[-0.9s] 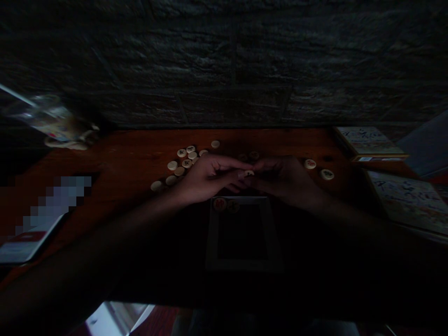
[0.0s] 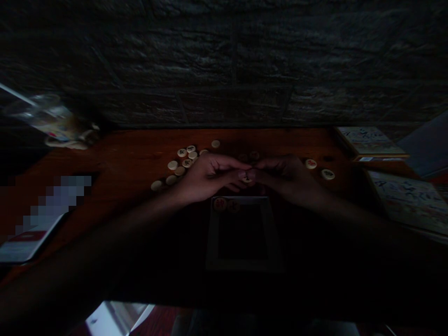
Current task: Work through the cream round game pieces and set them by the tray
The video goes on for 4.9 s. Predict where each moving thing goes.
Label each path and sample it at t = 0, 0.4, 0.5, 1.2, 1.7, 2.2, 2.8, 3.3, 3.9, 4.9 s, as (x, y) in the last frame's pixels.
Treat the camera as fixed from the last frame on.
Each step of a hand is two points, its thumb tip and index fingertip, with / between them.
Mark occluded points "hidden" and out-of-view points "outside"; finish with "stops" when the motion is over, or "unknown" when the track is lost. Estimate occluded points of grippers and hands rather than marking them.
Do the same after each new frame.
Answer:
left hand: (251, 175)/(254, 171) (253, 189)/(257, 175) (254, 187)/(256, 176) (249, 180)/(256, 170) (252, 178)/(251, 167) (251, 173)/(254, 169) (251, 177)/(250, 159) (252, 174)/(252, 174) (254, 174)/(249, 182) (252, 175)/(247, 184)
right hand: (245, 175)/(248, 182) (244, 178)/(252, 185) (245, 177)/(251, 185) (242, 184)/(248, 181) (246, 173)/(246, 177) (244, 181)/(246, 172) (243, 185)/(242, 173) (245, 183)/(242, 169) stops

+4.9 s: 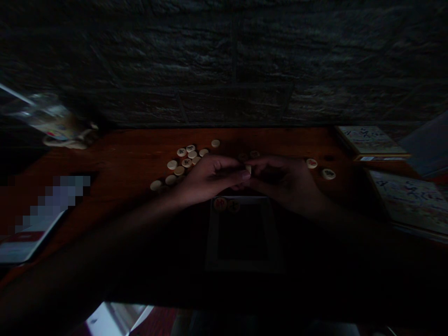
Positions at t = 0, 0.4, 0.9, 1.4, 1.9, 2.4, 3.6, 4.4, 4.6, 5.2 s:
left hand: (252, 175)/(247, 184) (253, 174)/(248, 183) (252, 175)/(247, 184) (254, 177)/(250, 183) (253, 182)/(251, 185) (254, 185)/(254, 183) (255, 191)/(257, 187) (255, 192)/(256, 188) (254, 192)/(256, 188) (253, 192)/(252, 191)
right hand: (245, 183)/(243, 168) (245, 186)/(243, 165) (245, 186)/(242, 166) (247, 174)/(247, 174) (249, 169)/(251, 184) (249, 173)/(250, 185) (247, 176)/(249, 188) stops

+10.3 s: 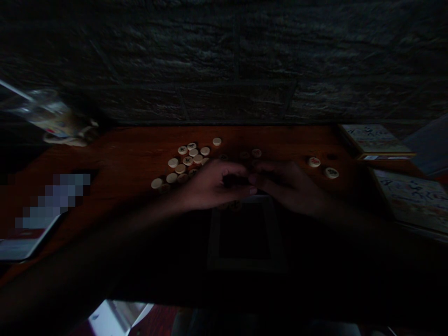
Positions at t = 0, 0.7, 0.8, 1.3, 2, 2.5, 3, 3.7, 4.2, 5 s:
cream round game piece with dark character: hidden hidden hidden (255, 191) (238, 249) hidden hidden (250, 171) (250, 166) (248, 171)
left hand: (255, 192)/(255, 188) (255, 191)/(256, 188) (255, 191)/(255, 188) (255, 179)/(254, 185) (252, 172)/(253, 183) (245, 156)/(250, 171) (240, 152)/(247, 170) (253, 168)/(251, 170) (254, 173)/(252, 161) (255, 171)/(253, 167)
right hand: (249, 178)/(251, 188) (249, 178)/(253, 189) (249, 178)/(254, 189) (254, 167)/(250, 183) (252, 170)/(253, 184) (240, 250)/(225, 244) unknown

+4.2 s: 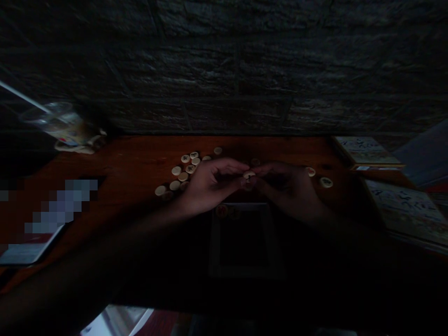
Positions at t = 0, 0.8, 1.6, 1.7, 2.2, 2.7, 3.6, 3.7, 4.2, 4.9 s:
left hand: (252, 183)/(251, 171) (253, 181)/(252, 176) (254, 188)/(256, 176) (254, 186)/(256, 177) (251, 192)/(258, 177) (253, 188)/(256, 172) (253, 194)/(259, 179) (254, 192)/(258, 178) (253, 190)/(258, 179) (254, 189)/(254, 175)

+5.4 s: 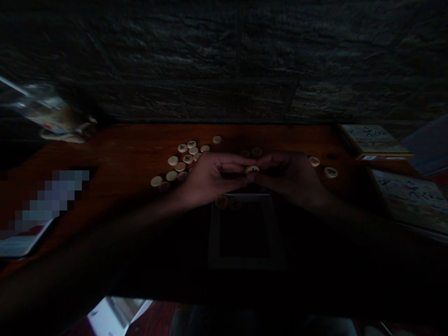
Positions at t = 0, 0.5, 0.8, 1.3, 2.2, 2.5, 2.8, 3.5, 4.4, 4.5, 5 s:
left hand: (255, 183)/(260, 165) (256, 172)/(258, 162) (254, 166)/(255, 160) (253, 166)/(251, 158) (256, 172)/(253, 179) (255, 170)/(254, 177) (257, 171)/(253, 180) (256, 173)/(251, 183) stops
right hand: (247, 179)/(251, 171) (251, 171)/(248, 170) (251, 166)/(250, 169) (247, 181)/(248, 165) (250, 179)/(248, 162) (250, 180)/(247, 162) (249, 181)/(248, 161) (249, 181)/(246, 165) stops

